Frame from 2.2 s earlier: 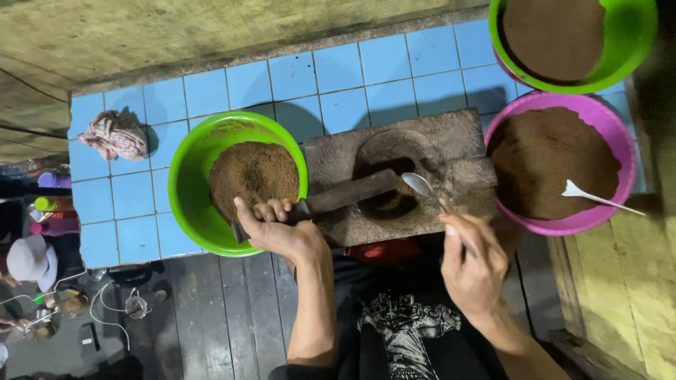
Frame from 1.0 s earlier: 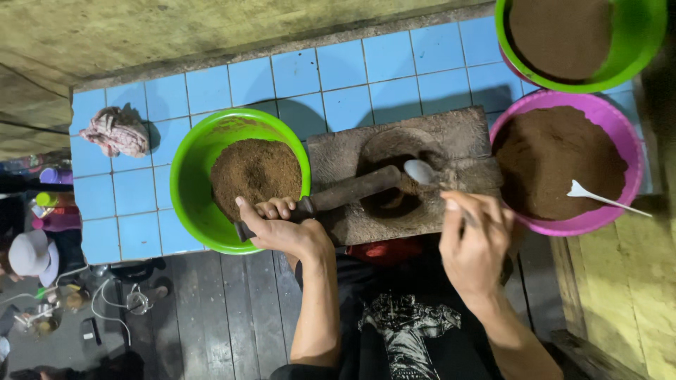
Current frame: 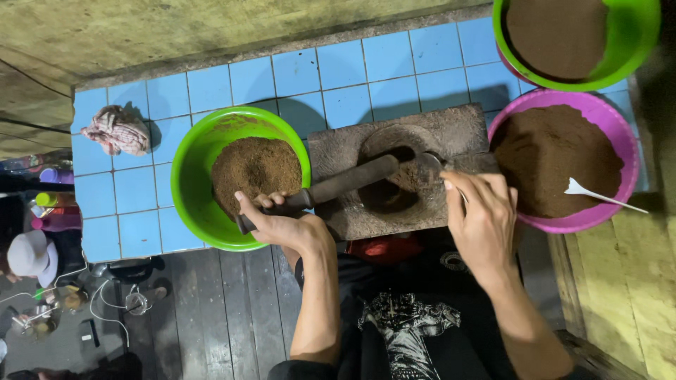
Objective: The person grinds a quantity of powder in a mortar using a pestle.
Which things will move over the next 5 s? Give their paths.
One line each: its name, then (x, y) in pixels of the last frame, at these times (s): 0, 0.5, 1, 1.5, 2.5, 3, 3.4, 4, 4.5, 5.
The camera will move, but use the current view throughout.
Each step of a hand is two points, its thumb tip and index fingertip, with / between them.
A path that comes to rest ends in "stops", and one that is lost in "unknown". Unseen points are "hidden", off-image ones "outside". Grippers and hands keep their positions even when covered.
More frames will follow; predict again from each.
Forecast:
metal spoon: (449, 182) (438, 176) (434, 173) (435, 171) (413, 183) (422, 165) (427, 167) (427, 198) (411, 182) (432, 170)
left hand: (237, 195)/(258, 213) (228, 198)/(258, 212) (238, 197)/(255, 207) (233, 204)/(254, 207) (236, 200)/(251, 207) (238, 199)/(247, 201) (240, 201)/(255, 206) stops
right hand: (450, 188)/(441, 179) (440, 187)/(429, 182) (430, 188)/(420, 183) (435, 191)/(423, 188) (408, 202)/(390, 199) (420, 181)/(399, 175) (428, 177)/(415, 176) (422, 193)/(425, 204) (401, 177)/(403, 193) (431, 176)/(426, 172)

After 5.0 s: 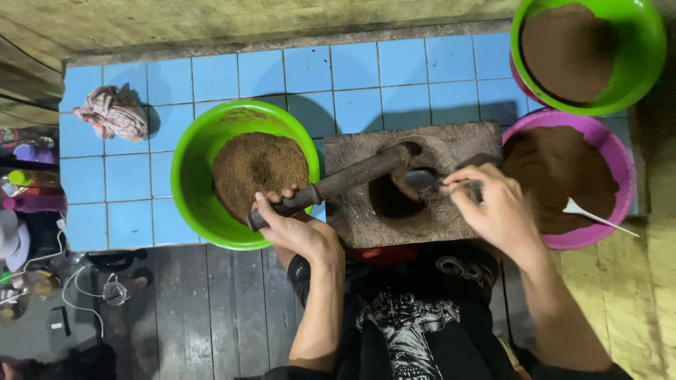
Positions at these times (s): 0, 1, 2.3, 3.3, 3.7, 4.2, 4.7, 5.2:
metal spoon: (449, 184) (441, 170) (442, 175) (439, 203) (426, 204) (416, 204) (431, 193) (456, 177)
right hand: (448, 189)/(442, 184) (434, 189)/(416, 184) (440, 180)/(426, 176) (431, 199)/(438, 210) (416, 214)/(407, 205) (412, 206)/(403, 203) (431, 201)/(431, 193) (453, 180)/(443, 176)

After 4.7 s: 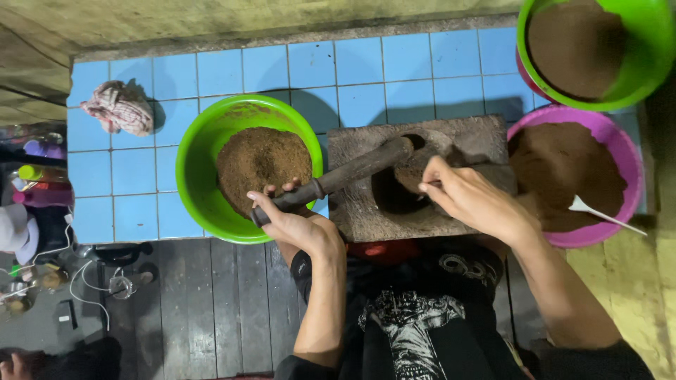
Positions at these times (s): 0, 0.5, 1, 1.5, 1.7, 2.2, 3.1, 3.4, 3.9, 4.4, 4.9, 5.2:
metal spoon: (432, 187) (457, 171) (446, 168) (443, 177) (446, 176) (443, 160) (448, 177) (443, 209) (425, 190) (431, 186) (446, 182) (438, 176)
right hand: (432, 195)/(432, 187) (455, 174)/(445, 170) (448, 183)/(434, 181) (453, 193)/(440, 190) (457, 188)/(445, 186) (449, 175)/(435, 174) (452, 184)/(450, 182) (441, 205)/(441, 206) (417, 197)/(413, 205) (428, 185)/(424, 193) (442, 193)/(444, 193) (434, 184)/(436, 188)

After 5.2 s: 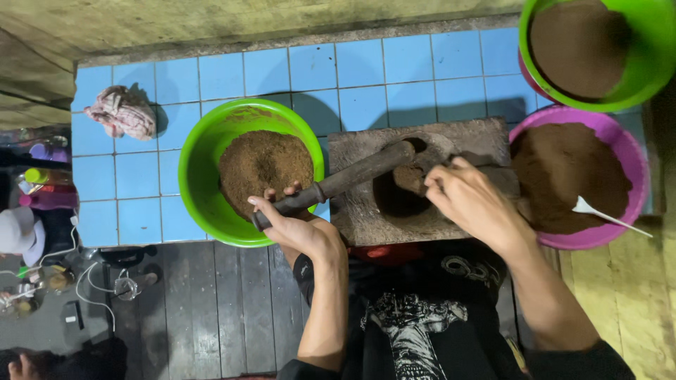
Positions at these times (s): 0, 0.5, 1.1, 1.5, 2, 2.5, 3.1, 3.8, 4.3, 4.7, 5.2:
dark long pestle: (334, 185) (333, 186) (332, 184) (332, 185) (333, 185) (376, 196) (423, 191) (428, 202) (421, 196) (427, 200) (432, 195)
metal spoon: (437, 179) (452, 176) (456, 174) (449, 175) (447, 176) (514, 162) (516, 162) (514, 167) stops
left hand: (254, 198)/(263, 198) (254, 199)/(262, 198) (255, 199)/(262, 200) (253, 199)/(264, 199) (245, 204)/(267, 205) (346, 194)/(349, 223) (433, 184)/(426, 216) (429, 203)/(430, 229) (422, 189)/(423, 217) (436, 196)/(431, 223) (448, 201)/(444, 224)
right hand: (433, 187)/(435, 191) (457, 185)/(446, 179) (456, 184)/(442, 176) (446, 182)/(436, 177) (462, 186)/(450, 179) (547, 179)/(528, 171) (548, 179)/(527, 172) (546, 181)/(523, 174) (541, 183)/(521, 177) stops

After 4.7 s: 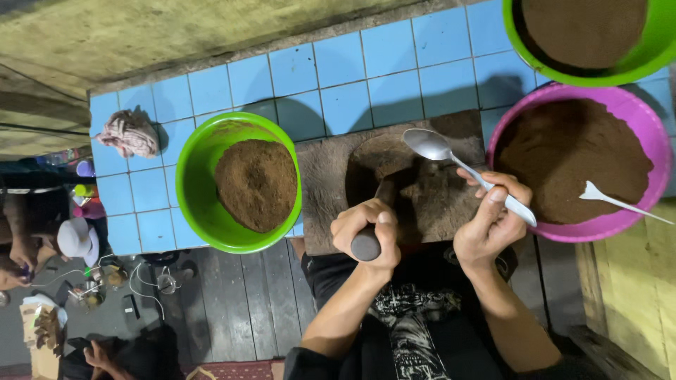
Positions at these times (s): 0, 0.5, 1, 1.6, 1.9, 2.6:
dark long pestle: (378, 212) (378, 209) (364, 217) (366, 213) (382, 205) (369, 211)
left hand: (384, 209)/(386, 235) (391, 215)/(393, 236) (369, 215)/(376, 240) (368, 207)/(373, 237) (391, 194)/(393, 221) (372, 211)/(373, 237)

